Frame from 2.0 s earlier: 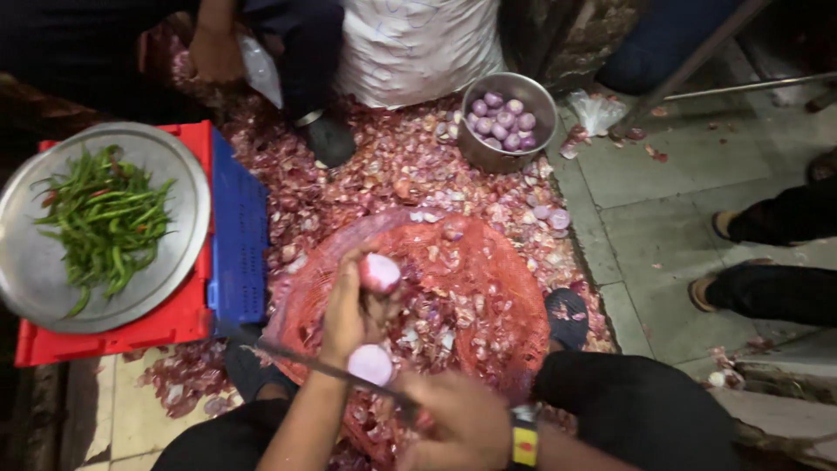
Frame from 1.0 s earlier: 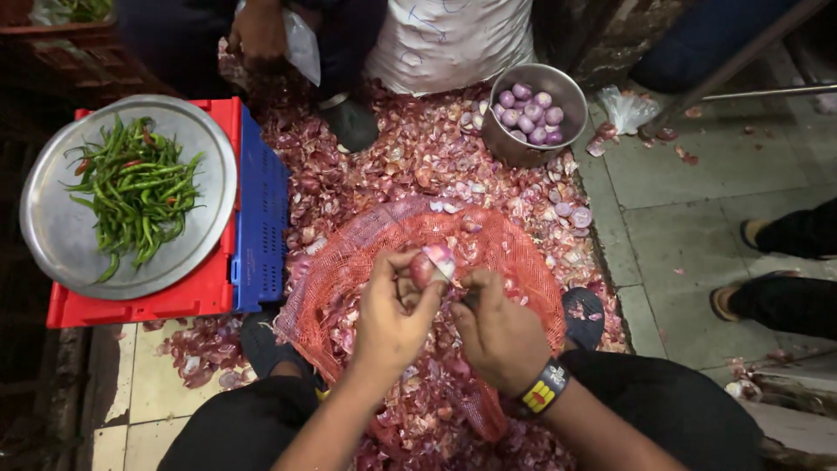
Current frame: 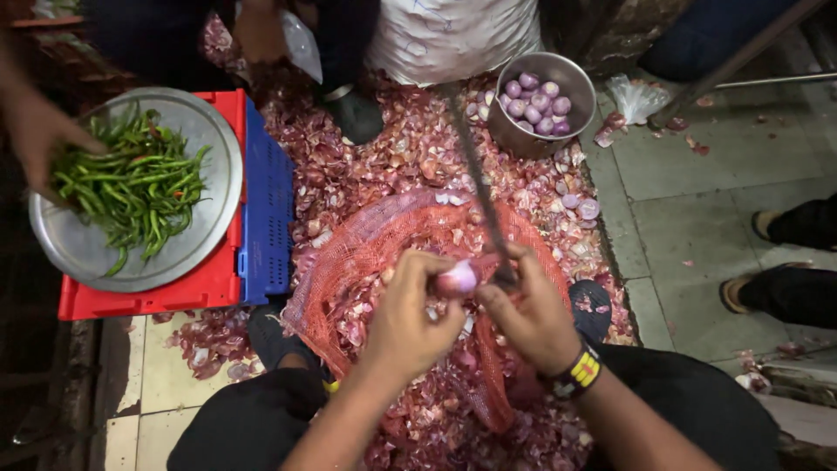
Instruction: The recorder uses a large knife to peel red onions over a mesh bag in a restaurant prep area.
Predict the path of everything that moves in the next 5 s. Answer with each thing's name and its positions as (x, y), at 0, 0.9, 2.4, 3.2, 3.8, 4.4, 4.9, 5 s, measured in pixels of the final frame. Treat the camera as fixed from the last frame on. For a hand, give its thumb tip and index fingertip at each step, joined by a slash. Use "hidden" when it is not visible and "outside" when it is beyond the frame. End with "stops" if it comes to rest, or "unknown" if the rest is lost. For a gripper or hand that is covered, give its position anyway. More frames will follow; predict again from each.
large knife with red handle: (481, 194) (467, 196) (545, 197) (443, 220) (411, 243) (546, 192) (413, 253) (415, 251)
left hand: (457, 295)/(441, 268) (459, 288)/(438, 271) (463, 296)/(457, 271) (453, 278)/(435, 258) (454, 284)/(432, 267) (459, 295)/(443, 276) (454, 287)/(443, 255) (452, 287)/(444, 257)
right hand: (485, 288)/(493, 255) (496, 273)/(504, 260) (502, 268)/(506, 261) (480, 274)/(496, 274) (467, 291)/(487, 283) (501, 266)/(501, 263) (476, 294)/(489, 292) (475, 292)/(497, 294)

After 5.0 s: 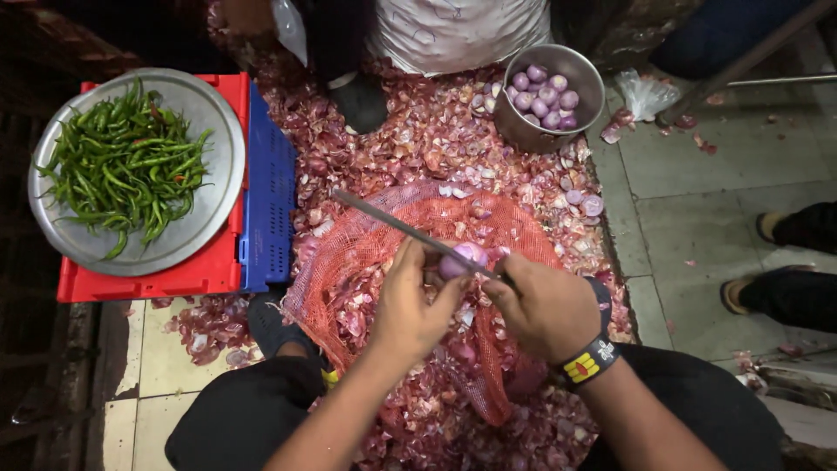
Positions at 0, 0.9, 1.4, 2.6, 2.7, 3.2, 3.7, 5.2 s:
large knife with red handle: (424, 239) (507, 174) (461, 211) (450, 255) (453, 253) (468, 245) (523, 207) (646, 134)
red onion: (462, 262) (458, 278) (429, 253) (436, 279) (441, 283) (452, 291) (448, 265) (533, 141)
left hand: (462, 277)/(454, 246) (454, 285)/(464, 249) (428, 252)/(436, 229) (425, 249)/(448, 259) (425, 252)/(450, 261) (476, 303)/(449, 257) (450, 284)/(456, 246) (510, 164)/(472, 158)
right hand: (485, 283)/(506, 285) (503, 286)/(498, 241) (487, 323)/(486, 316) (480, 284)/(490, 284) (495, 268)/(501, 270) (489, 302)/(490, 291) (519, 264)/(528, 239) (570, 247)/(572, 227)

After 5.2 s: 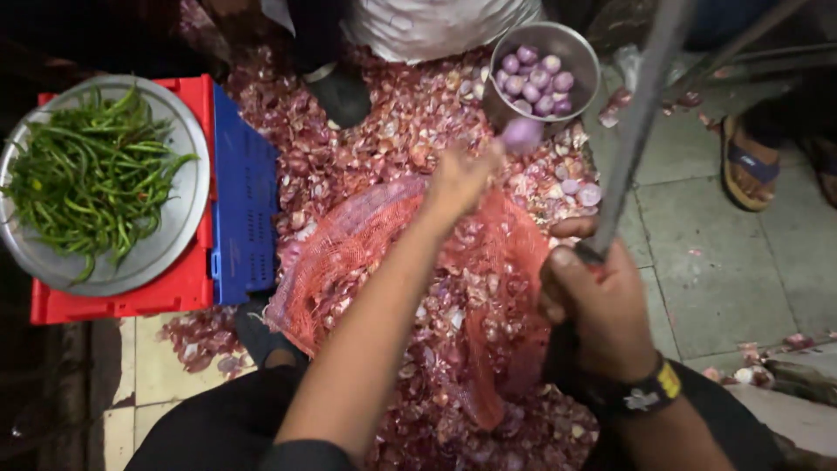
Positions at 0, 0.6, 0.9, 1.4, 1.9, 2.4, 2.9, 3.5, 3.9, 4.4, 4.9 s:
large knife with red handle: (634, 131) (608, 212) (603, 262) (578, 220) (557, 170) (337, 204) (385, 217) (361, 276) (357, 306) (348, 270) (296, 340)
red onion: hidden hidden hidden hidden (319, 303) (357, 294) (390, 332) (333, 300) (331, 303) (359, 314) (376, 273)
left hand: (495, 160)/(457, 154) (343, 316)/(314, 297) (319, 287)/(306, 281) (352, 311)/(333, 299) (301, 293)/(314, 298) (360, 294)/(356, 264) (391, 329)/(409, 323) (293, 271)/(351, 266) (296, 280)/(346, 273) (322, 278)/(388, 293) (352, 260)/(379, 260)
right hand: (552, 259)/(554, 235) (563, 285)/(555, 260) (557, 302)/(558, 286) (533, 318)/(526, 298) (525, 324)/(526, 307) (381, 311)/(390, 269) (404, 321)/(420, 284) (379, 371)/(367, 390) (375, 391)/(368, 413) (383, 362)/(378, 398) (373, 418)/(373, 450)

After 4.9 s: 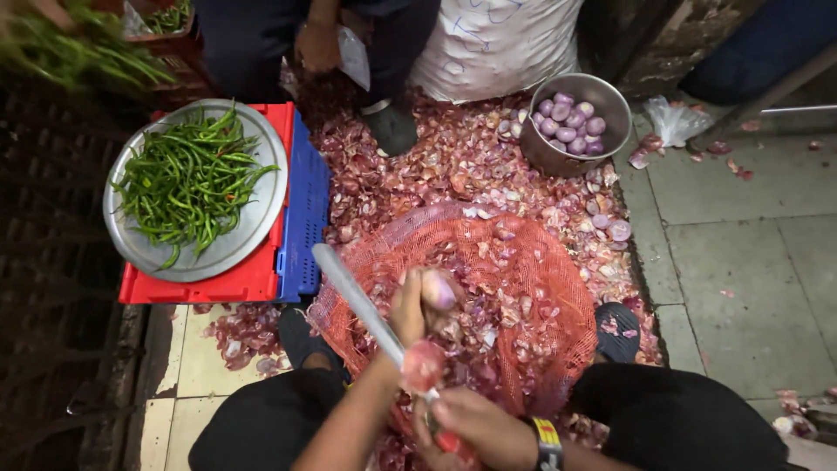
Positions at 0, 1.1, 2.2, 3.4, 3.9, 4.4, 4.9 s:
large knife with red handle: (379, 334) (443, 302) (435, 268) (512, 203) (497, 221) (477, 237) (454, 252)
red onion: (438, 289) (411, 289) (454, 298) (489, 280) (488, 293) (462, 297) (459, 301)
left hand: (420, 276)/(440, 279) (392, 268)/(423, 267) (422, 264)/(458, 282) (460, 316)/(442, 253) (456, 312)/(449, 259) (466, 316)/(457, 288) (466, 310)/(449, 294)
right hand: (438, 402)/(435, 431) (450, 366)/(438, 390) (460, 323)/(447, 356) (496, 304)/(503, 270) (494, 316)/(500, 275) (488, 320)/(500, 281) (490, 307)/(495, 315)

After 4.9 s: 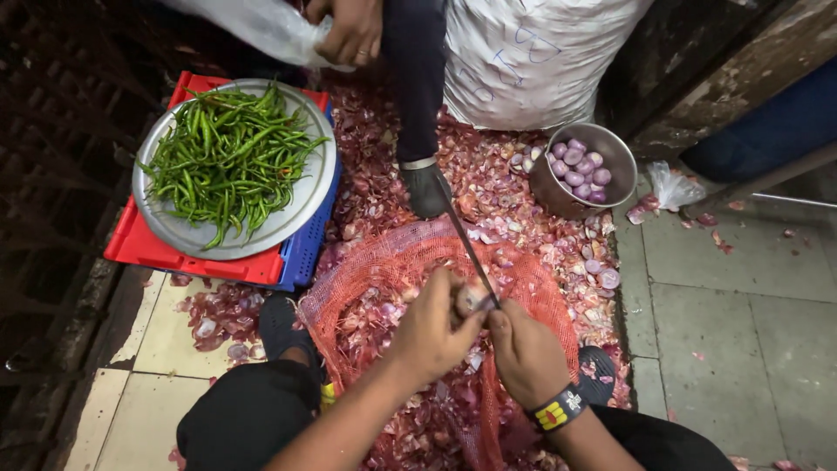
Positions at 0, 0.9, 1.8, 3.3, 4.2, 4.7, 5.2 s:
large knife with red handle: (471, 255) (530, 224) (514, 232) (515, 317) (825, 210) (670, 292) (725, 384)
red onion: (472, 301) (479, 307) (477, 304) (461, 347) hidden hidden hidden
left hand: (477, 311)/(463, 293) (490, 325)/(482, 294) (476, 320)/(471, 290) (461, 358)/(462, 336) (494, 308)/(476, 291) (336, 353)/(323, 352) (363, 362)/(346, 376)
right hand: (497, 314)/(497, 322) (509, 308)/(511, 298) (511, 307)/(509, 285) (491, 320)/(498, 306) (699, 285)/(690, 290) (658, 298)/(640, 294) (682, 379)/(671, 376)

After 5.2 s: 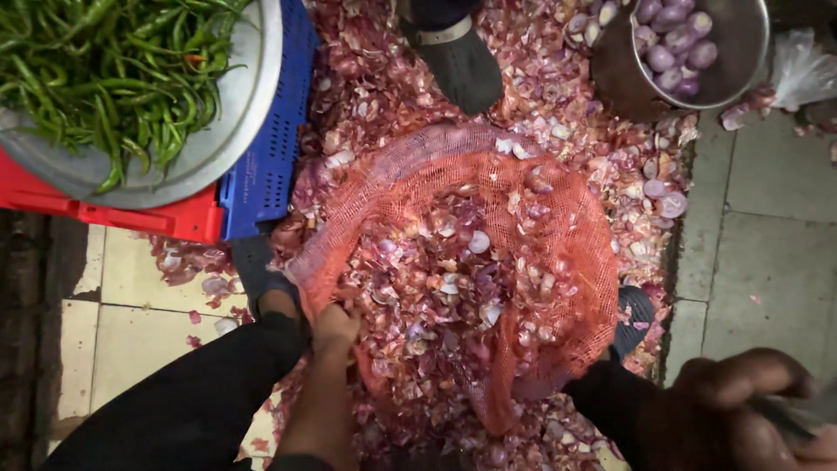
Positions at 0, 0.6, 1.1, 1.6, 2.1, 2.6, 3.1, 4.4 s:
large knife with red handle: (800, 419) (791, 412) (775, 401) (762, 321) (779, 351) (774, 352) (771, 289) (807, 263)
left hand: (358, 304)/(340, 315) (398, 324)/(366, 307) (419, 324)/(386, 296) (490, 329)/(483, 300) (407, 316)/(364, 291) (427, 320)/(405, 300) (435, 344)/(409, 305) (429, 284)/(428, 272)

